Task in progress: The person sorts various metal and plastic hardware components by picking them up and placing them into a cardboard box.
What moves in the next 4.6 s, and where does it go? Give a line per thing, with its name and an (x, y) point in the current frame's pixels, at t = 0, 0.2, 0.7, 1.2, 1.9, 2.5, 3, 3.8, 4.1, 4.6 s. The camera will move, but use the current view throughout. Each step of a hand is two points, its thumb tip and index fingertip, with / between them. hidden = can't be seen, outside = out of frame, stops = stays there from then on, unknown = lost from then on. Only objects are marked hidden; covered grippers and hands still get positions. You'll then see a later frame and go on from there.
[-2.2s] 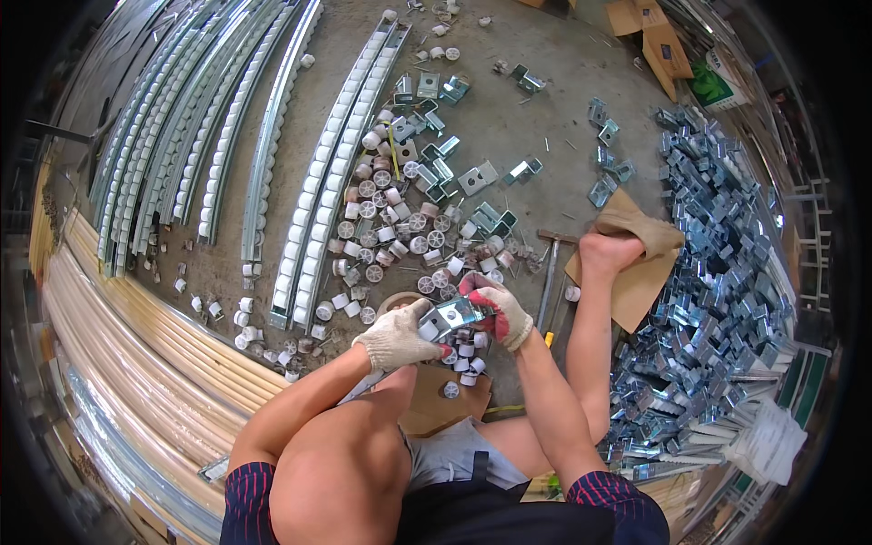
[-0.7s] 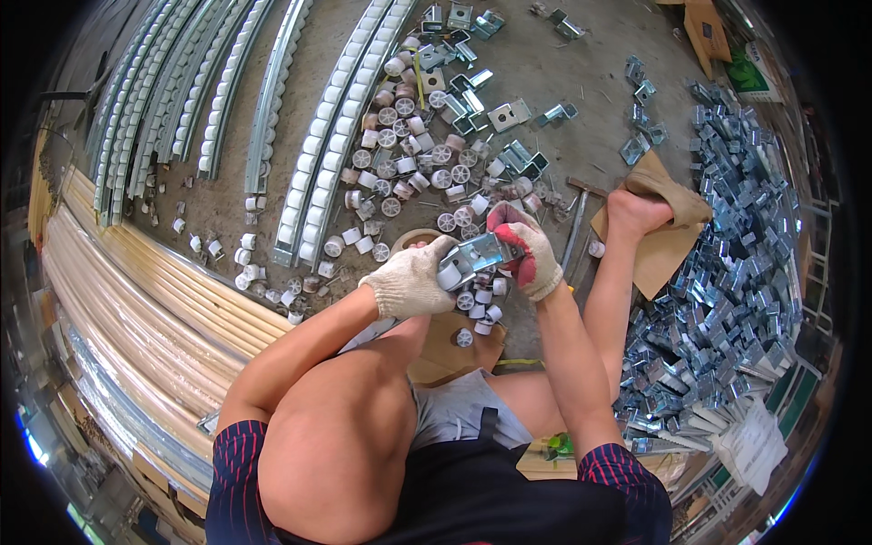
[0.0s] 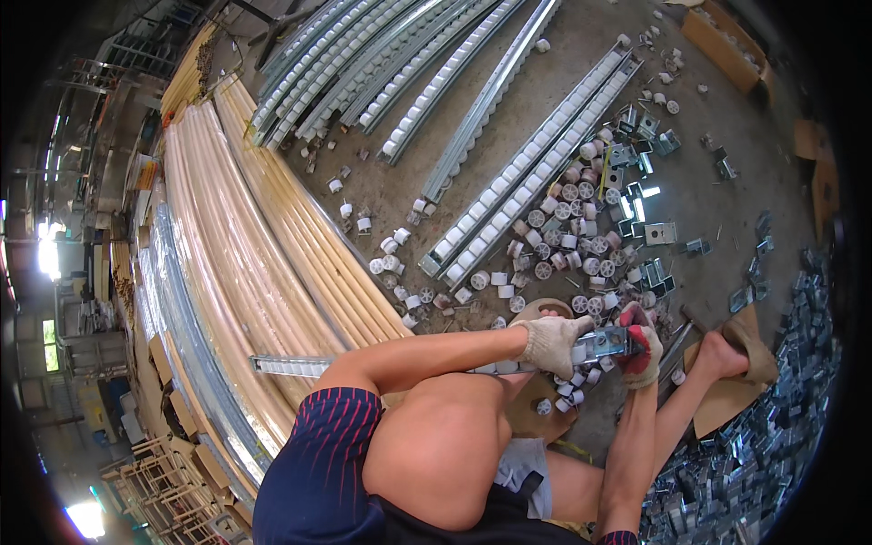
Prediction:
metal roller track with white wheels: (422, 368) (414, 364) (420, 369) (434, 370) (460, 368) (456, 374) (455, 373) (458, 376) (460, 375) (470, 369)
shiny metal end bracket: (608, 343) (604, 345) (603, 345) (598, 343) (593, 355) (673, 321) (587, 356) (585, 350) (582, 351) (575, 349)
left hand: (563, 379)/(582, 333) (565, 377)/(584, 336) (561, 379)/(579, 336) (556, 373)/(577, 331) (550, 370)/(563, 333) (545, 375)/(555, 341) (547, 379)/(553, 340) (547, 377)/(562, 339) (545, 378)/(563, 334) (552, 376)/(568, 335)
right hand: (634, 327)/(628, 322) (628, 338)/(622, 327) (626, 328)/(614, 324) (614, 332)/(608, 327) (616, 344)/(617, 340) (695, 327)/(691, 329) (614, 344)/(611, 341) (606, 329)/(604, 322) (606, 335)/(603, 327) (593, 327)/(585, 316)

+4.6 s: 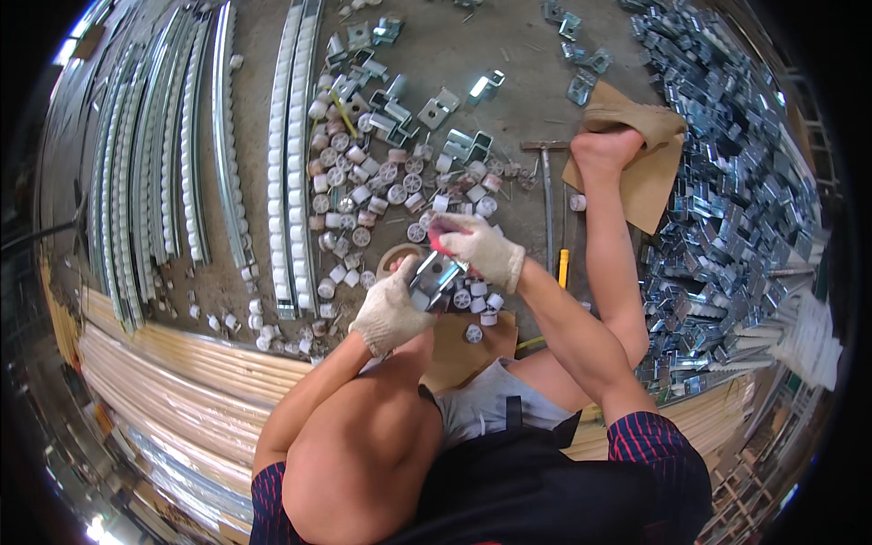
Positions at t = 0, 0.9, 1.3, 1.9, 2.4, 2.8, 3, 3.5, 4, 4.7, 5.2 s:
metal roller track with white wheels: (365, 365) (334, 365) (336, 367) (336, 363) (338, 369) (322, 384) (319, 385) (361, 344) (331, 126) (820, 270) (797, 322)
shiny metal end bracket: (439, 272) (410, 239) (411, 242) (405, 248) (402, 259) (420, 261) (413, 260) hidden hidden (787, 235) (785, 270)
hammer with metal handle: (548, 196) (583, 186) (548, 194) (535, 200) (476, 264) (539, 221) (530, 218) (521, 236) stops
left hand: (440, 311)/(425, 264) (405, 295)/(393, 250) (406, 295)/(392, 250) (409, 296)/(384, 251) (412, 295)/(387, 259) (416, 298)/(392, 260) (395, 341)/(369, 301) (328, 357)/(316, 336) (343, 371)/(334, 333) (379, 357)/(387, 307) (365, 355)/(377, 307)
right hand: (435, 242)/(425, 237) (590, 242)/(592, 209) (549, 268)/(532, 231) (538, 281)/(522, 244) (523, 303)/(503, 270) (536, 269)/(549, 236) (528, 270)/(542, 239) (395, 287)/(377, 268) (484, 346)/(492, 317) (802, 245)/(794, 264) (773, 279)/(780, 276)

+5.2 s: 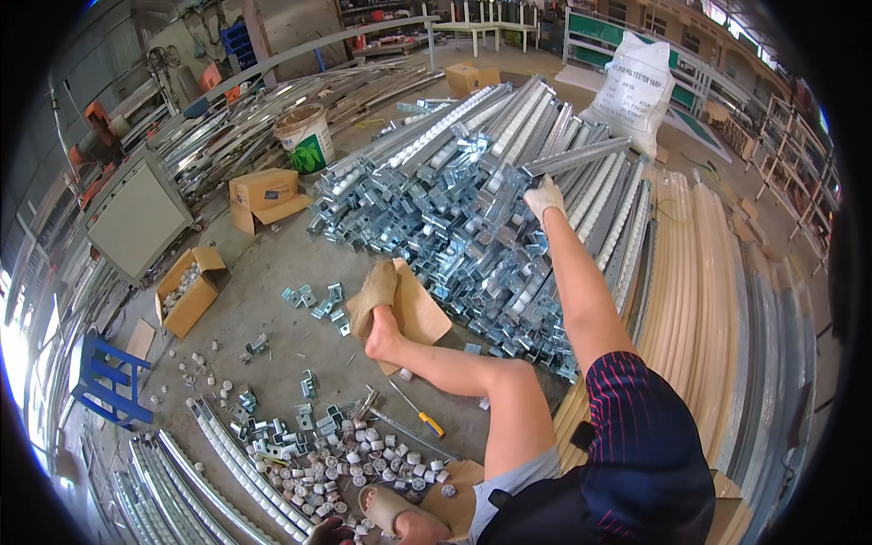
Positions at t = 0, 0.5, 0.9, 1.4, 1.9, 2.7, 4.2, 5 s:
metal roller track with white wheels: (578, 155) (596, 181) (617, 211) (631, 259) (631, 259) hidden hidden hidden
shiny metal end bracket: (531, 170) (559, 204) hidden hidden hidden hidden hidden hidden
open cardboard box of plastic rollers: (187, 290) (187, 290) (187, 290) (187, 290) (187, 290) hidden (183, 288) (245, 313)
left hand: (351, 543)/(340, 520) outside/(323, 531) outside/(321, 532) outside/(328, 535) (304, 525)/(293, 503) (173, 478)/(170, 483) (250, 438)/(223, 447) (242, 438)/(219, 448)
right hand: (534, 190)/(539, 175) (573, 177)/(571, 195) (601, 222)/(605, 219) (633, 292)/(633, 276) (613, 426)/(638, 396) (527, 405)/(527, 390) (203, 294)/(200, 287) (252, 328)/(257, 323)

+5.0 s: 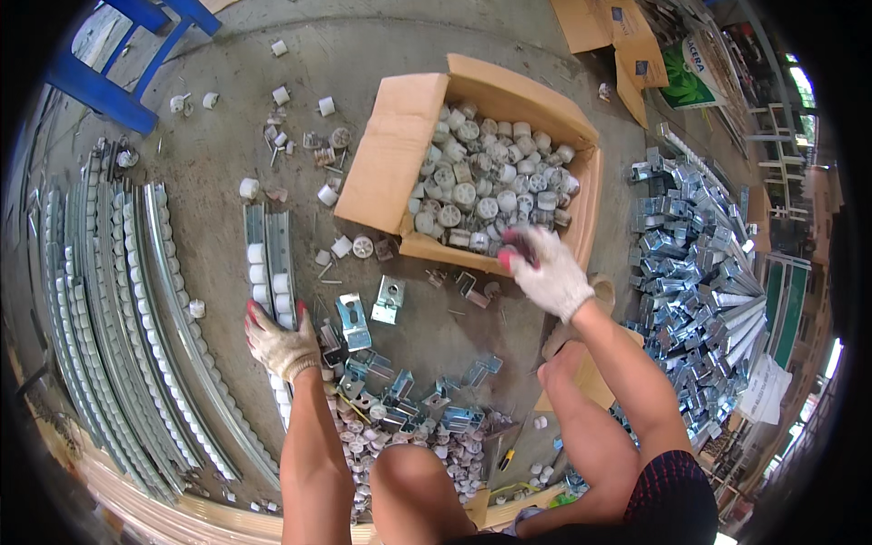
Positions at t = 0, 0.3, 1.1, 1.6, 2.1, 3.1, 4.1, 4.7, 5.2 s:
right hand: (507, 255)/(510, 238) (445, 220)/(451, 196) (527, 171)/(522, 172) (461, 217)/(475, 191) (469, 199)/(479, 146) (440, 222)/(428, 199) (490, 249)/(492, 214) (485, 347)/(473, 333) (437, 146)/(443, 105)

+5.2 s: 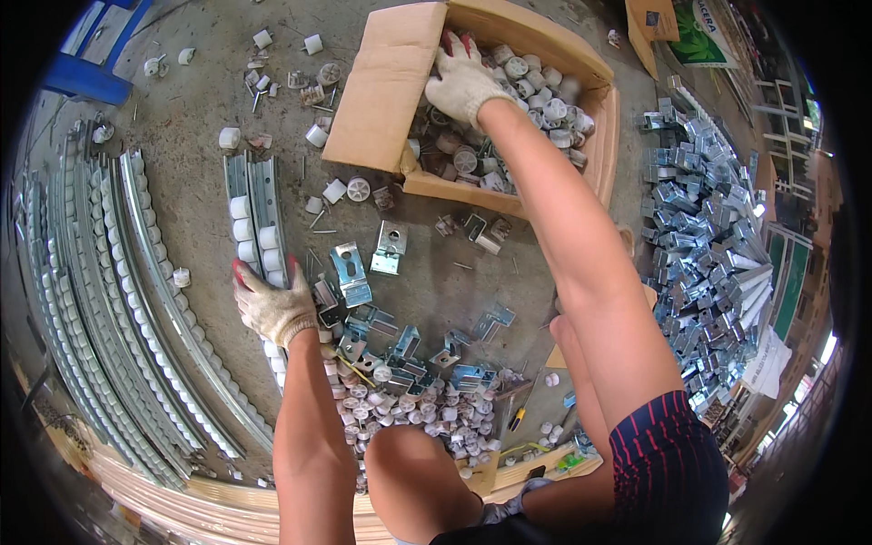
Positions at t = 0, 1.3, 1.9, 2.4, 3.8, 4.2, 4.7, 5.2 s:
pair of white plastic rollers: hidden hidden (459, 128) (551, 184) hidden hidden hidden hidden
right hand: (424, 82)/(429, 40) (407, 136)/(423, 95) (460, 143)/(450, 117) (559, 161)/(530, 164) (515, 91)/(517, 68) (472, 83)/(478, 62) (503, 116)/(494, 91) (554, 97)/(553, 85)

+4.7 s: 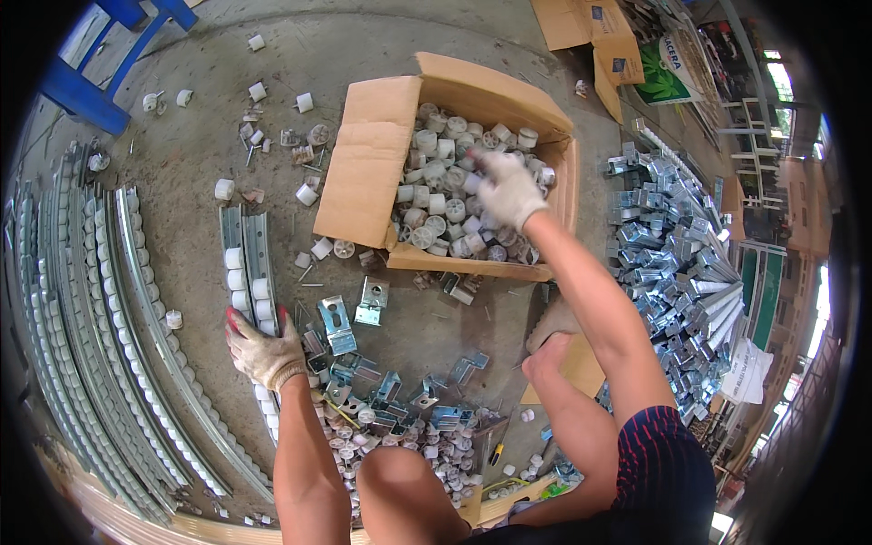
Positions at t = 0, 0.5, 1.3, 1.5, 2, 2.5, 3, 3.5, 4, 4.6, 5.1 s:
small handful of white plastic rollers: hidden hidden (528, 156) (499, 147) (503, 279) (497, 390) (489, 462) hidden hidden hidden hidden
right hand: (482, 177)/(475, 152) (529, 156)/(529, 144) (532, 143)/(512, 141) (497, 123)/(480, 126) (457, 132)/(456, 120) (456, 117)/(463, 114) (495, 460)/(485, 445) (491, 305)/(490, 307) (418, 163)/(451, 142) (509, 168)/(508, 149) (511, 155)/(512, 140)

